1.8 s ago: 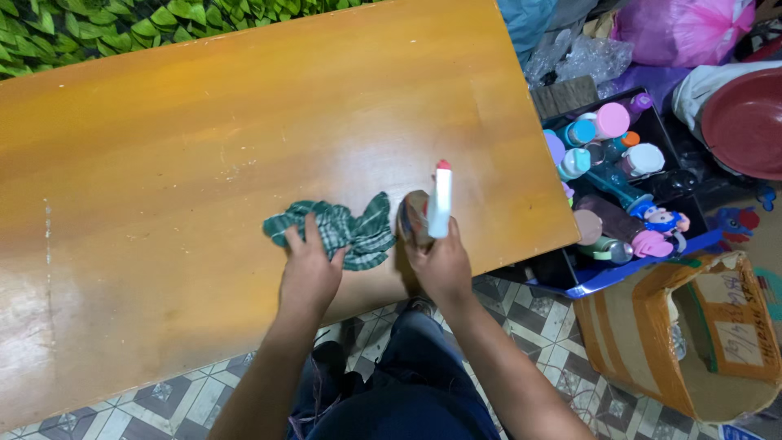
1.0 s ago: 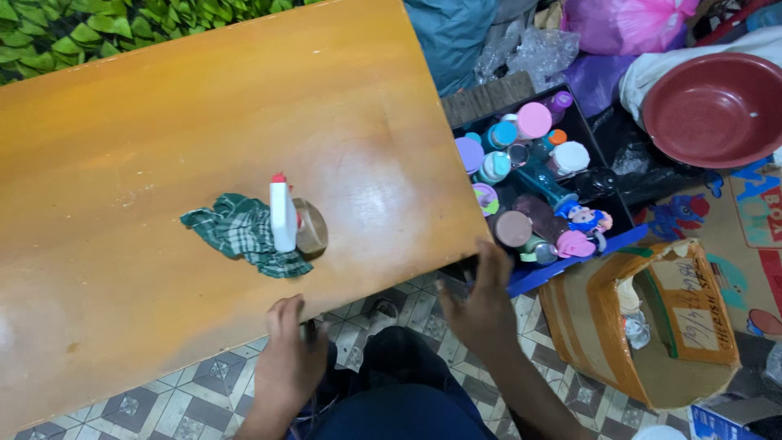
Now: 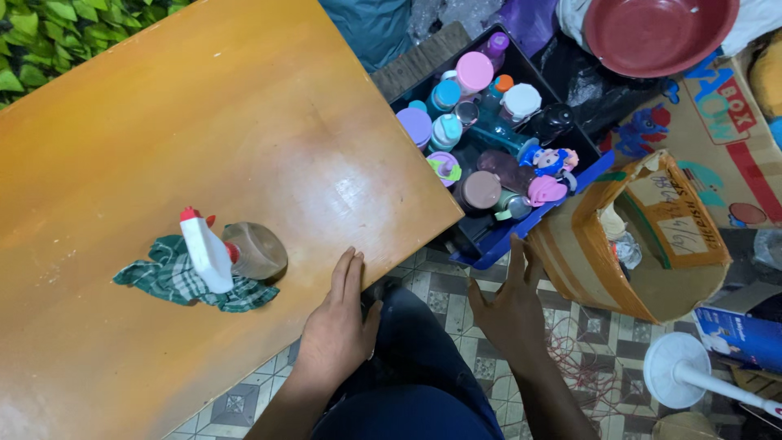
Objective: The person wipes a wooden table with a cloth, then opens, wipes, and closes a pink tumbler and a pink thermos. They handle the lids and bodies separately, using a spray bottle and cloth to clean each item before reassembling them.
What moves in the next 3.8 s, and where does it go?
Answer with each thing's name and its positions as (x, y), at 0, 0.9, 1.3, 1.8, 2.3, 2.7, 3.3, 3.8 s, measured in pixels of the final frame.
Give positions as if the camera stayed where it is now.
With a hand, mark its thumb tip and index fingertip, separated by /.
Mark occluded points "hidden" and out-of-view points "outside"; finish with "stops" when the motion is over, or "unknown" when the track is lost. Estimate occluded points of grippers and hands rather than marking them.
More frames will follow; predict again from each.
translucent pink tumbler body: hidden hidden hidden hidden hidden (419, 76) (351, 158) (319, 170)
lavender tumbler lid: (413, 127) (413, 127) (413, 127) (413, 127) (419, 124) (451, 71) (373, 133) (314, 138)
left hand: (378, 309)/(355, 252) (432, 217)/(407, 187) (432, 199)/(408, 175) (419, 190)/(393, 161) (391, 201)/(367, 173) (390, 182)/(345, 148) (369, 169)/(331, 130) (337, 203)/(292, 178)
right hand: (469, 281)/(521, 233) (498, 199)/(519, 158) (469, 167)/(485, 125) (417, 156)/(419, 104) (414, 147)/(427, 108) (441, 108)/(462, 50) (379, 170)/(394, 87) (320, 176)/(324, 144)

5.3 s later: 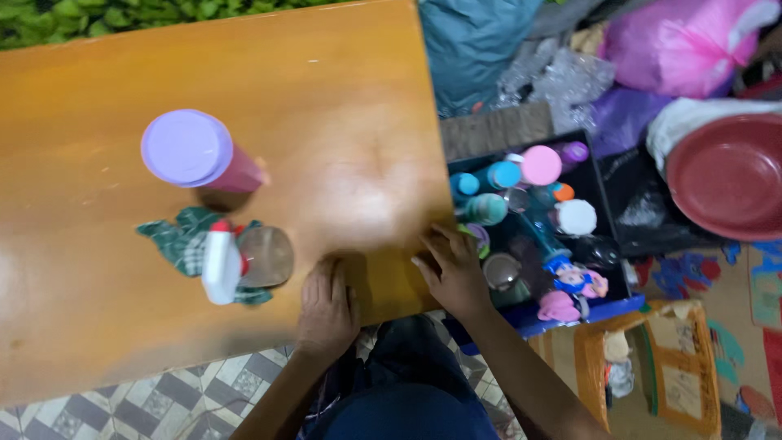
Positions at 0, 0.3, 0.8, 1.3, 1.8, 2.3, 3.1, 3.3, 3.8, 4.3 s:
dusty pink thermos: (501, 271) (498, 266) (501, 274) (536, 259) (326, 183) (274, 154) stops
left hand: (353, 294)/(339, 260) (398, 286)/(388, 253) (417, 281)/(409, 246) (383, 290)/(376, 257) (350, 285)/(336, 252) (351, 283)/(339, 254) (421, 296)/(408, 256) (463, 296)/(456, 268) (478, 293)/(472, 269) (437, 297)/(430, 275)
right hand: (415, 262)/(421, 234) (490, 274)/(503, 255) (478, 291)/(501, 251) (516, 282)/(576, 231) (319, 209)/(331, 148) (263, 184)/(275, 117) (523, 277)/(583, 240) (564, 295)/(607, 285) (527, 270)/(564, 246) (472, 218)/(495, 195)

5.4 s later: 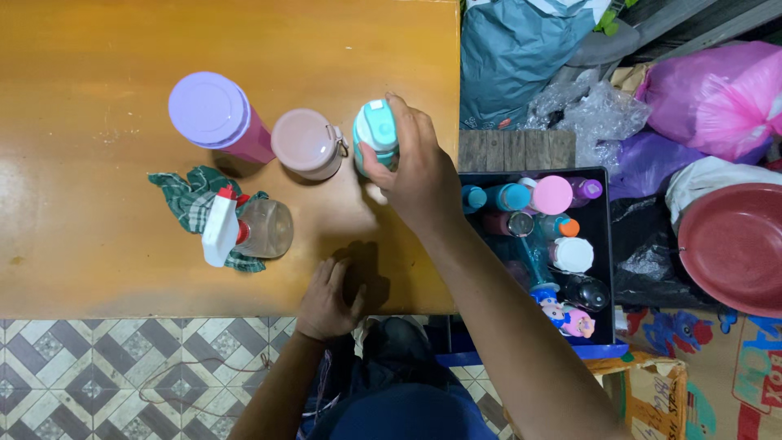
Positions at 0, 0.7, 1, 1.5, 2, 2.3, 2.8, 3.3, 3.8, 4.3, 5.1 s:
green plaid cloth: (195, 205) (195, 205) (195, 205) (195, 205) (195, 205) (195, 205) (195, 205) (195, 205) (195, 205) (195, 205) (177, 229)
dark bottle with black lid: (584, 292) (584, 292) (584, 292) (604, 299) (687, 317) (570, 234) (441, 150) (431, 138) (407, 159) stops
left hand: (363, 288)/(348, 260) (368, 292)/(361, 270) (404, 302)/(400, 279) (524, 316)/(531, 287) (509, 315)/(512, 285) (442, 317)/(443, 286) (375, 338)/(374, 305) (329, 362)/(333, 323) (216, 406)/(208, 369) outside/(90, 420) outside
right hand: (362, 149)/(390, 96) (444, 233)/(479, 194) (564, 305)/(604, 289) (594, 304)/(639, 296) (676, 316)/(756, 315) (574, 258)/(640, 223) (428, 163)/(469, 112) (407, 162)/(448, 123) (356, 304)/(379, 279) (146, 391)/(142, 361) (96, 298)/(97, 254)

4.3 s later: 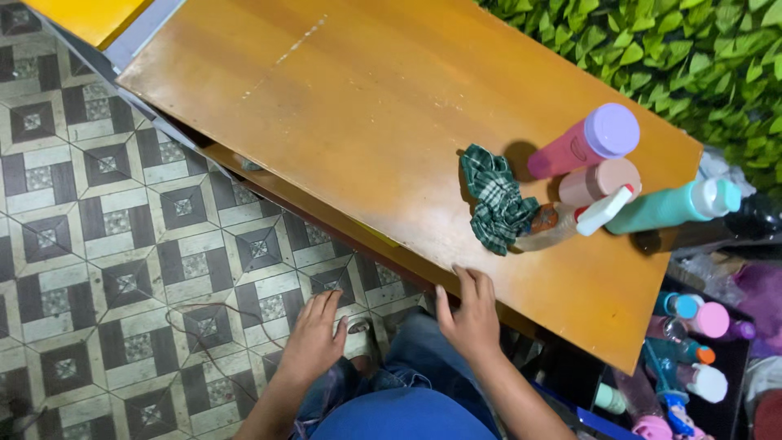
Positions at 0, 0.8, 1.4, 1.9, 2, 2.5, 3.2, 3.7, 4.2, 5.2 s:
green plaid cloth: (494, 200) (462, 178) (433, 174) (317, 141) (334, 152) (266, 112) (334, 128) (372, 139) (331, 123) (436, 51)
left hand: (344, 318)/(337, 289) (318, 207)/(304, 175) (314, 155)/(298, 113) (316, 152)/(315, 104) (326, 163)/(326, 109) (266, 120)/(261, 80) (321, 140)/(333, 132) (280, 111)/(276, 86) (257, 109)/(253, 68) (275, 99)/(261, 64)
right hand: (440, 290)/(456, 264) (433, 197)/(466, 167) (402, 180)/(428, 153) (326, 154)/(333, 114) (383, 166)/(404, 141) (390, 174)/(417, 154) (317, 127)/(352, 110) (385, 137)/(413, 132) (316, 138)/(342, 113) (430, 84)/(450, 57)

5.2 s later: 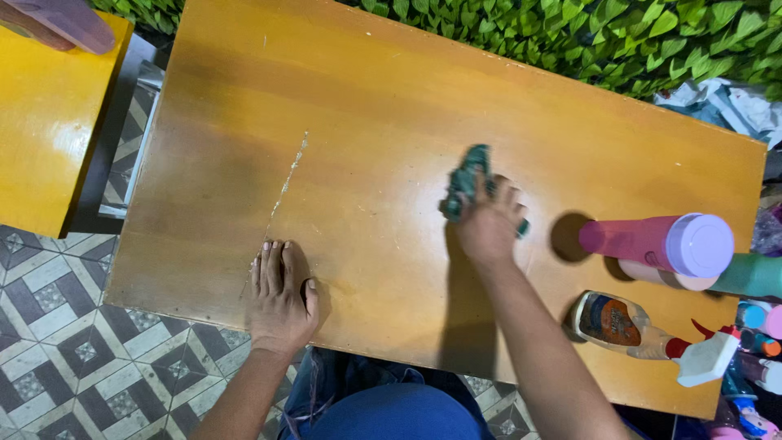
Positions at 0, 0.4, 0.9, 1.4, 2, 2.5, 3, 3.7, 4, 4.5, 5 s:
green plaid cloth: (474, 189) (526, 300) (546, 316) (560, 337) stops
translucent pink tumbler body: (631, 240) (631, 240) (631, 240) (631, 240) (599, 237) (487, 270) (452, 286) (436, 269) (423, 268) (414, 285) (418, 292)
lavender tumbler lid: (700, 246) (700, 246) (700, 246) (700, 246) (656, 241) (517, 256) (476, 276) (477, 269) (491, 271) (474, 290) (482, 288)
left hand: (312, 283)/(283, 245) (320, 284)/(292, 246) (324, 283)/(297, 245) (326, 282)/(300, 245) (335, 286)/(305, 256) (387, 284)/(360, 248) (402, 296)/(372, 254) (439, 307)/(411, 254) (416, 285)/(401, 252) (386, 273)/(382, 276) (384, 270)/(387, 280)
right hand: (465, 201)/(482, 167) (513, 308)/(541, 286) (524, 333)/(559, 312) (633, 310)/(677, 293) (632, 263)/(708, 226) (495, 287)/(545, 229) (459, 307)/(501, 250) (459, 299)/(512, 245) (483, 266)/(500, 255) (492, 275)/(472, 276) (498, 275)/(473, 276)

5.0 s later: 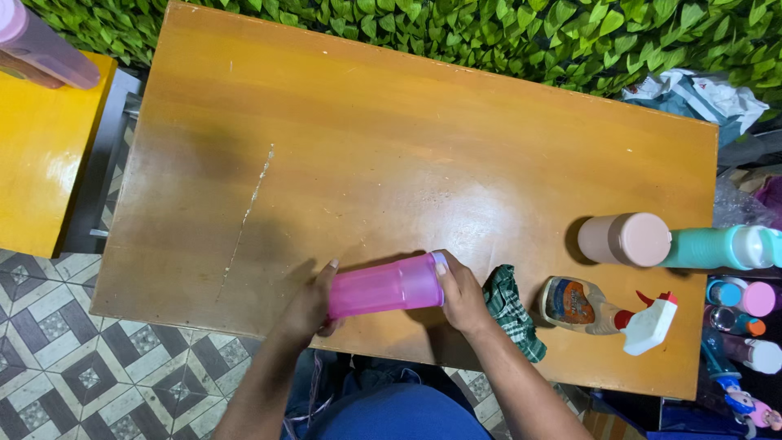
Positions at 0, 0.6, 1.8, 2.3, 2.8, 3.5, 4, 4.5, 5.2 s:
spray bottle with white trigger: (591, 309) (591, 309) (591, 309) (591, 309) (591, 309) (591, 309) (591, 309) (591, 309) (609, 316)
translucent pink tumbler body: (382, 287) (389, 277) (350, 268) (354, 256) (398, 286) (368, 283) (369, 276) (407, 279) (406, 283)
lavender tumbler lid: (439, 277) (451, 273) (447, 226) (443, 224) (453, 228) stops
left hand: (337, 264)/(347, 276) (363, 293)/(352, 265) (297, 271)/(320, 299) (299, 271)/(336, 292) (374, 304)/(379, 276) (371, 302)/(377, 292) (371, 295)/(372, 294) (409, 297)/(411, 293) (405, 298)/(403, 293)
right hand: (440, 261)/(425, 265) (456, 254)/(428, 261) (425, 241)/(465, 206) (433, 249)/(463, 219) (400, 281)/(410, 250) (387, 308)/(390, 288) (409, 330)/(416, 305) (537, 370)/(538, 358) (638, 305)/(661, 290)

